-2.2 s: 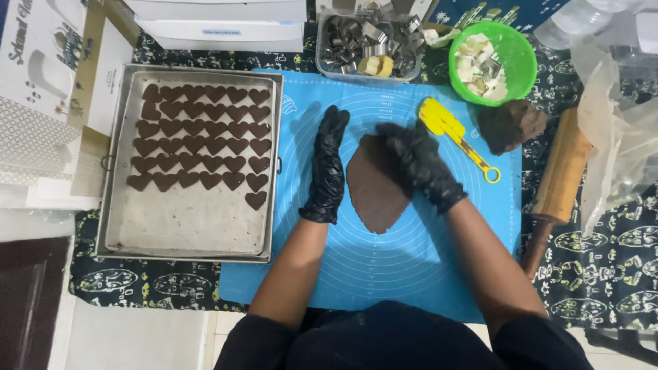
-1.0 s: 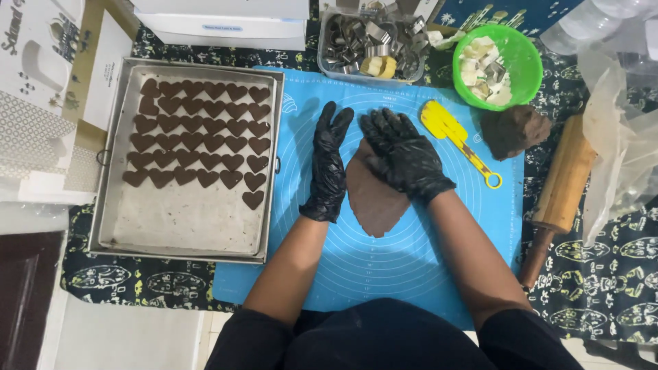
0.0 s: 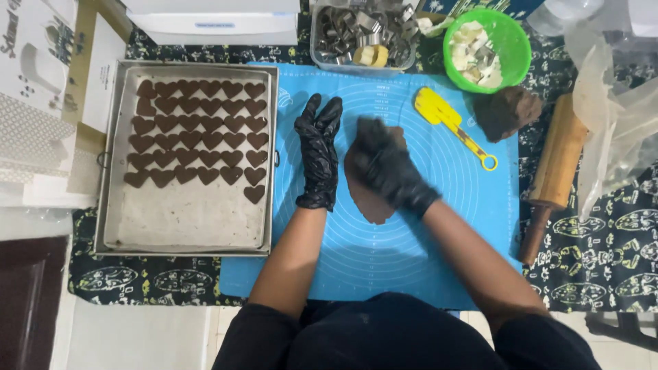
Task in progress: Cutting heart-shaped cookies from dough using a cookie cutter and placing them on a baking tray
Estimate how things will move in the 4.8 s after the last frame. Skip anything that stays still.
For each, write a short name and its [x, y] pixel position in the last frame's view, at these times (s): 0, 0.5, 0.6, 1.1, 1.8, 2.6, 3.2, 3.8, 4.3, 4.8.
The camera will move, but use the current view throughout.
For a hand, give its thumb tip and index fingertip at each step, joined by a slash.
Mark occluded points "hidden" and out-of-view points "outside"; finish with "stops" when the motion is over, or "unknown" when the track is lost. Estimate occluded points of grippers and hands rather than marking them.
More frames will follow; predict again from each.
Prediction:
left hand: [311, 118]/[317, 94] [319, 122]/[324, 97] [341, 126]/[340, 98] [343, 134]/[352, 99] [334, 127]/[336, 97] [335, 133]/[339, 99] [335, 134]/[340, 101] [337, 132]/[338, 98] [332, 123]/[336, 98] [334, 130]/[336, 101]
right hand: [347, 165]/[354, 128] [352, 168]/[360, 125] [364, 182]/[372, 139] [371, 184]/[375, 147] [361, 218]/[355, 166] [397, 171]/[421, 122] [393, 174]/[407, 127] [517, 98]/[529, 114] [486, 51]/[497, 49] [486, 60]/[492, 55]

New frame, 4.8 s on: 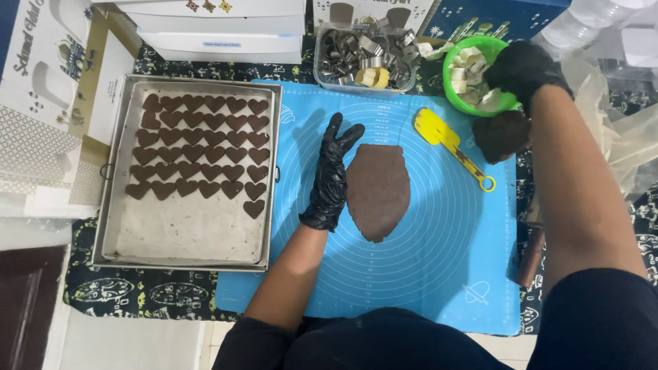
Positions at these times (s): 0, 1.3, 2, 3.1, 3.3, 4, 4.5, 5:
small metal heart cookie cutter: hidden hidden [435, 158] [381, 167] [381, 157] [391, 167] hidden hidden
left hand: [335, 149]/[337, 120] [338, 148]/[337, 119] [373, 156]/[368, 130] [369, 150]/[364, 142] [387, 164]/[380, 152] [396, 167]/[393, 159] [377, 162]/[371, 148] [356, 162]/[354, 148]
right hand: [484, 84]/[490, 80] [436, 177]/[437, 160] [430, 153]/[436, 147] [386, 174]/[392, 170] [387, 169]/[394, 160] [396, 160]/[396, 154] [376, 179]/[386, 149] [375, 178]/[389, 155]

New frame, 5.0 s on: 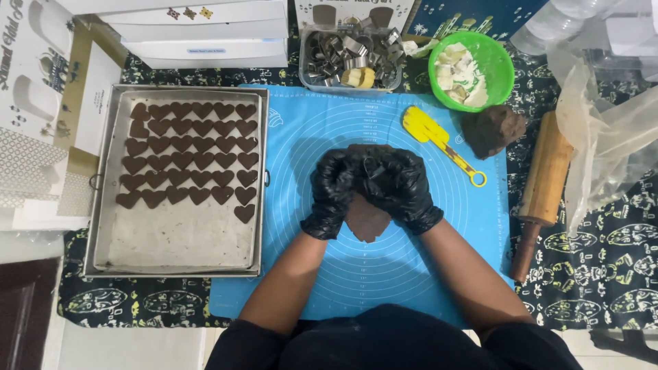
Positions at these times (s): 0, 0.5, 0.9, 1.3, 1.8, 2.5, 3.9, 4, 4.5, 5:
small metal heart cookie cutter: hidden hidden [381, 146] [354, 147] [358, 148] [356, 150] [356, 156] stops
left hand: [344, 163]/[342, 150] [331, 147]/[321, 135] [322, 139]/[309, 120] [311, 118]/[309, 95] [329, 118]/[329, 106] [328, 134]/[331, 124] [346, 148]/[332, 145] stops
right hand: [363, 179]/[376, 155] [376, 169]/[386, 142] [378, 161]/[382, 130] [357, 157]/[366, 126] [350, 167]/[352, 131] [353, 166]/[349, 139] [352, 168]/[349, 144] [353, 169]/[349, 145] [355, 166]/[352, 140] [355, 163]/[357, 137]

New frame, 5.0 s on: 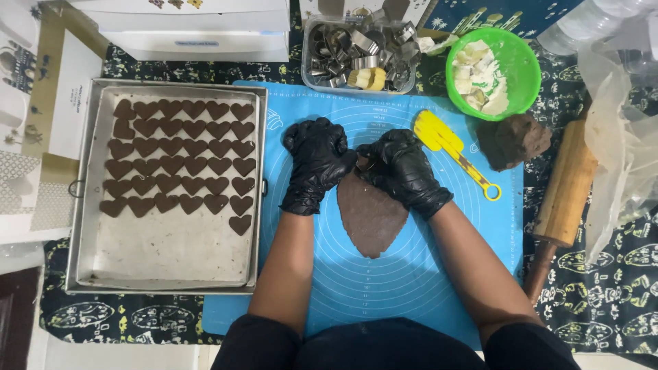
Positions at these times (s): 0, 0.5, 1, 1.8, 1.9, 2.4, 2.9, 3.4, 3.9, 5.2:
small metal heart cookie cutter: [363, 162] [362, 161] [394, 130] [401, 122] [401, 122] [397, 155] [387, 161] stops
left hand: [352, 157]/[337, 152] [347, 142]/[337, 144] [351, 141]/[344, 131] [360, 155]/[354, 121] [364, 152]/[358, 121] [317, 116]/[306, 109] [319, 120]/[308, 113] stops
right hand: [362, 170]/[364, 142] [361, 168]/[369, 141] [385, 134]/[392, 129] [391, 131]/[401, 116] [393, 130]/[404, 115] [391, 171]/[400, 135] [382, 174]/[385, 144] [381, 172]/[383, 140] [383, 177]/[384, 147] [385, 175]/[387, 159]

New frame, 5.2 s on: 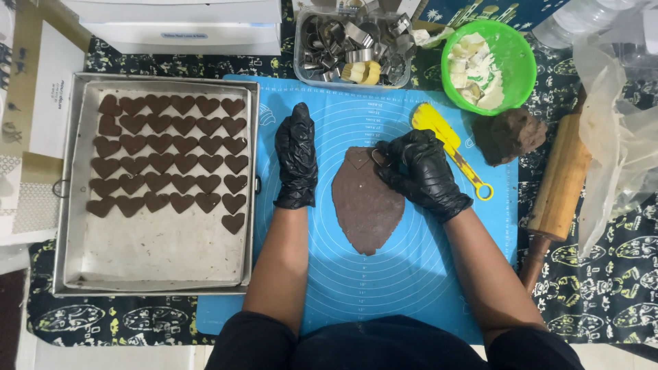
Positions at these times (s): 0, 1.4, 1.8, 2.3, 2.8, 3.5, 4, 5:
small metal heart cookie cutter: [380, 156] [420, 134] [421, 135] [418, 132] hidden hidden [489, 82] [491, 72]
left hand: [316, 118]/[303, 111] [317, 117]/[304, 112] [317, 116]/[302, 111] [315, 114]/[303, 111] [316, 114]/[304, 107] [294, 121]/[301, 104] [291, 125]/[299, 107] [284, 123]/[301, 105]
right hand: [381, 171]/[384, 155] [415, 141]/[421, 127] [423, 140]/[415, 106] [433, 141]/[421, 121] [457, 135]/[455, 127] [483, 95]/[491, 79] [494, 75]/[492, 64] [492, 80]/[487, 58]

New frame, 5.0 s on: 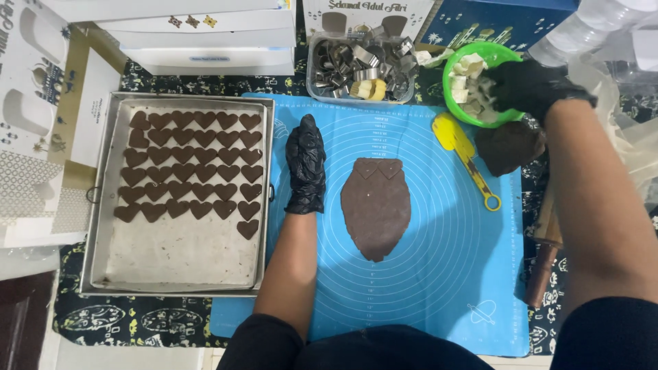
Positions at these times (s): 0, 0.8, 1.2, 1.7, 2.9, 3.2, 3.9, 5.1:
small metal heart cookie cutter: [487, 88] hidden hidden hidden hidden hidden hidden [357, 182]
left hand: [294, 138]/[309, 121] [293, 139]/[306, 124] [292, 137]/[307, 120] [291, 135]/[307, 120] [294, 135]/[308, 120] [296, 136]/[309, 121] [306, 131]/[310, 122] [312, 130]/[315, 116]
right hand: [489, 96]/[483, 76] [497, 86]/[489, 70] [492, 86]/[494, 88] [493, 82]/[481, 69] [497, 85]/[522, 73] [437, 137]/[438, 136] [425, 178]/[423, 140] [349, 196]/[358, 169]

